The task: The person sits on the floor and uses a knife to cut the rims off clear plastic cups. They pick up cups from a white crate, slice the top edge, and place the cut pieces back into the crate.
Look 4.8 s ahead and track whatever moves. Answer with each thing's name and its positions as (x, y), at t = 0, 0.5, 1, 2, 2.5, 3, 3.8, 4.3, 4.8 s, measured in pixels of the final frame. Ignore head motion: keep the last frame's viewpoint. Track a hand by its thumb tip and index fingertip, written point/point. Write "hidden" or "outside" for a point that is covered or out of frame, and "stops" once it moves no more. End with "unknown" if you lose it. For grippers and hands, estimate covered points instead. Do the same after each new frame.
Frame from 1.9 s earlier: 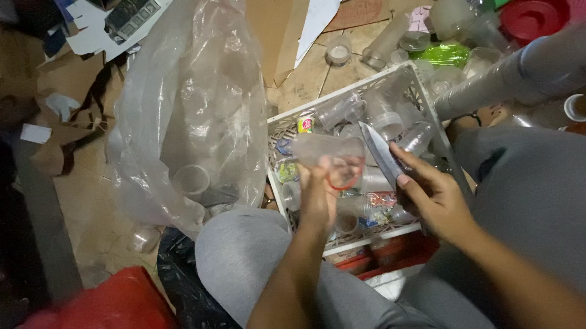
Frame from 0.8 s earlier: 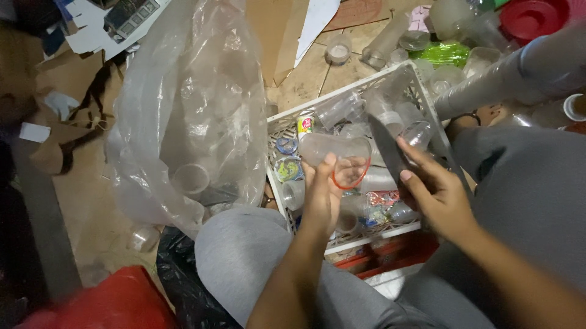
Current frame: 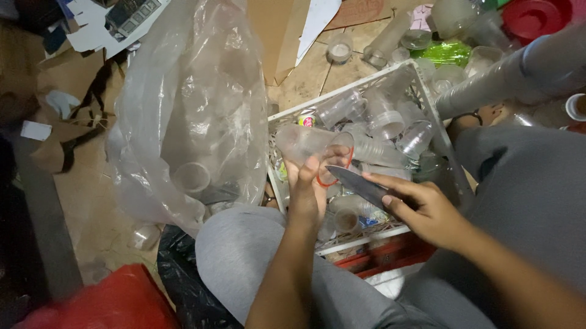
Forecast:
kitchen knife: (371, 192) (421, 165) (445, 141) (437, 138) (501, 94) outside outside outside (418, 175)
clear cup with red rim: (316, 152) (316, 147) (386, 156) (373, 171) (396, 153) outside outside stops
left hand: (310, 158)/(303, 134) (368, 156)/(292, 136) (391, 200)/(370, 147) (378, 192)/(364, 145) (378, 194)/(353, 133) (384, 201)/(364, 152) (388, 207)/(370, 164) (391, 218)/(379, 180) (338, 215)/(319, 187)
right hand: (386, 200)/(364, 176) (394, 201)/(400, 157) (407, 172)/(419, 151) (406, 163)/(412, 140) (458, 131)/(486, 115) outside outside outside (410, 207)/(411, 175)

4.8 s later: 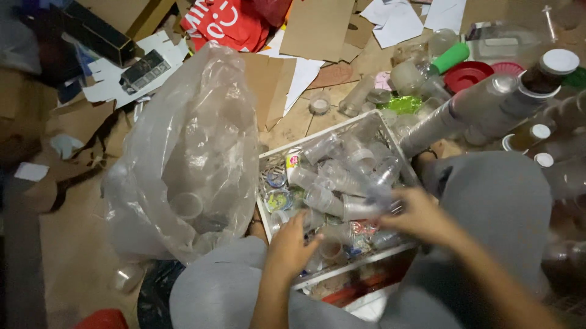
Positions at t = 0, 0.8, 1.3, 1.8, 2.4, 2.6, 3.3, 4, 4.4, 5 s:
kitchen knife: (383, 196) (349, 215) (351, 208) (354, 202) (352, 204) (354, 200) (357, 200) (370, 192) (376, 190) (371, 187)
clear cup with printed rim: hidden (333, 240) (333, 240) (333, 240) (333, 240) (335, 241) (340, 218) (338, 203) (339, 197) (330, 202)
short stack of ribbed clear cups: (346, 178) (346, 178) (346, 178) (346, 178) (346, 178) (346, 178) (346, 178) (349, 195) (352, 190) (347, 195)
left hand: (318, 236)/(301, 213) (306, 245)/(296, 239) (306, 244)/(295, 238) (302, 232)/(293, 231) (322, 243)/(318, 246) (350, 240)/(343, 235) (327, 222)/(324, 219) (319, 208)/(319, 205) (336, 216)/(322, 195) (313, 217)/(311, 205)
right hand: (377, 224)/(378, 198) (357, 236)/(360, 233) (358, 229)/(361, 225) (357, 223)/(364, 218) (355, 224)/(361, 220) (356, 219)/(361, 217) (351, 219)/(355, 217) (360, 188)/(360, 194) (364, 185)/(368, 193) (361, 191)/(367, 197)

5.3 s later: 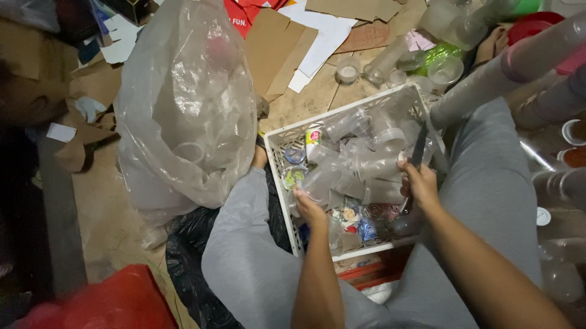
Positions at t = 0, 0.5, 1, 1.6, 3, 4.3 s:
kitchen knife: (416, 163) (391, 173) (393, 167) (409, 165) (383, 173) (410, 177)
clear cup with printed rim: (320, 181) (355, 191) (359, 191) (306, 180) (321, 173) (355, 211)
short stack of ribbed clear cups: (379, 166) (371, 188) (373, 187) (373, 162) (359, 158) (359, 158)
left hand: (303, 193)/(301, 184) (342, 201)/(337, 177) (337, 187)/(343, 182) (286, 188)/(299, 188) (299, 182)/(311, 185) (365, 228)/(323, 182)
right hand: (402, 165)/(407, 172) (380, 173)/(386, 185) (380, 174)/(391, 188) (389, 172)/(399, 174) (376, 189)/(380, 195) (383, 212)/(382, 207)

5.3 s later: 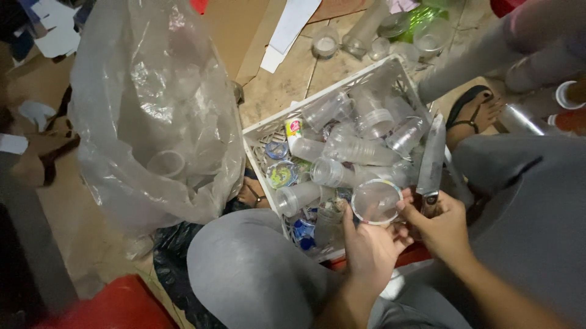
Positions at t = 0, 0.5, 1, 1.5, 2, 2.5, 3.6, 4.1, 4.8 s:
kitchen knife: (429, 178) (417, 177) (404, 181) (401, 185) (381, 201) stops
clear cup with printed rim: (376, 199) (367, 196) (364, 204) (363, 203) (334, 186) (332, 187) (340, 189) (342, 190) (338, 185)
left hand: (344, 204)/(395, 194) (341, 205)/(371, 195) (331, 210)/(368, 200) (339, 210)/(363, 198) (333, 215)/(338, 198) (332, 216)/(329, 188) (348, 217)/(329, 195) (351, 218)/(329, 198) (350, 214)/(323, 195)
right hand: (403, 207)/(404, 198) (396, 209)/(397, 199) (392, 213)/(391, 203) (390, 214)/(389, 206) (395, 210)/(380, 215) (388, 211)/(379, 221) (392, 205)/(378, 211) (392, 205)/(380, 212) (389, 209)/(384, 221)

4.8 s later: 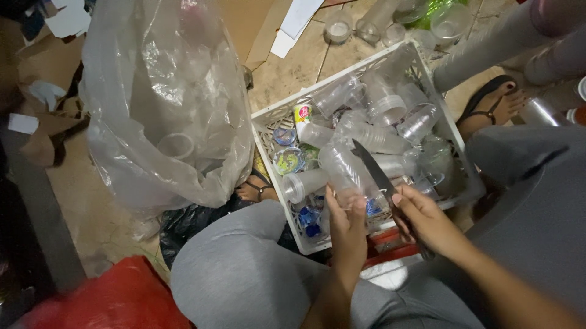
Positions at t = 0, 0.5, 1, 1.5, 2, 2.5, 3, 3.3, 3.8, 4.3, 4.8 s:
kitchen knife: (388, 192) (387, 192) (414, 175) (414, 175) (410, 177) (408, 177) (415, 172) (413, 174) (414, 175) (410, 176) (408, 177)
clear cup with printed rim: (347, 171) (347, 172) (354, 175) (358, 175) (358, 175) (358, 176) (350, 174) (352, 174) (364, 177) (371, 179) (373, 181)
left hand: (358, 200)/(331, 181) (362, 201)/(333, 181) (359, 200)/(340, 180) (372, 205)/(346, 183) (375, 202)/(349, 182) (375, 200)/(351, 182) (347, 192)/(335, 182) (343, 193)/(344, 183) (348, 195)/(349, 182) (362, 192)/(354, 180) (358, 194)/(351, 183)
right hand: (398, 197)/(392, 209) (396, 198)/(385, 206) (396, 201)/(395, 189) (395, 206)/(397, 195) (394, 207)/(399, 200) (397, 202)/(397, 200) (399, 200)/(402, 195) (397, 202)/(407, 201) (400, 198)/(402, 196) (396, 202)/(402, 200) (398, 203)/(395, 195)

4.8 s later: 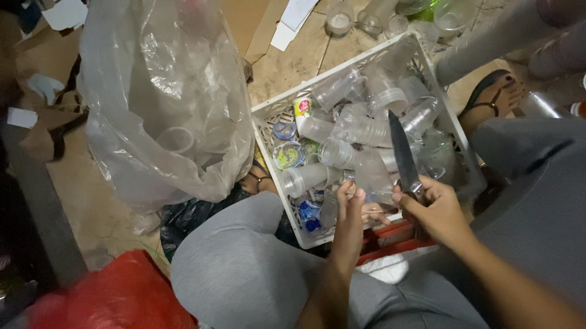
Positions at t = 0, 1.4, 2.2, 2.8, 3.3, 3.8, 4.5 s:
kitchen knife: (408, 174) (426, 171) (426, 170) (428, 167) (428, 166) (433, 165) (449, 158)
clear cup with printed rim: (373, 177) (363, 172) (363, 171) (365, 170) (372, 177) (380, 189) (388, 182)
left hand: (358, 190)/(351, 179) (364, 190)/(338, 177) (378, 196)/(337, 181) (379, 194)/(338, 179) (364, 190)/(343, 177) (351, 187)/(346, 179) (373, 202)/(356, 172)
right hand: (398, 199)/(395, 191) (397, 198)/(404, 186) (397, 195)/(408, 186) (401, 193)/(416, 188) (402, 194)/(420, 188) (405, 188)/(422, 184) (420, 178)/(435, 178)

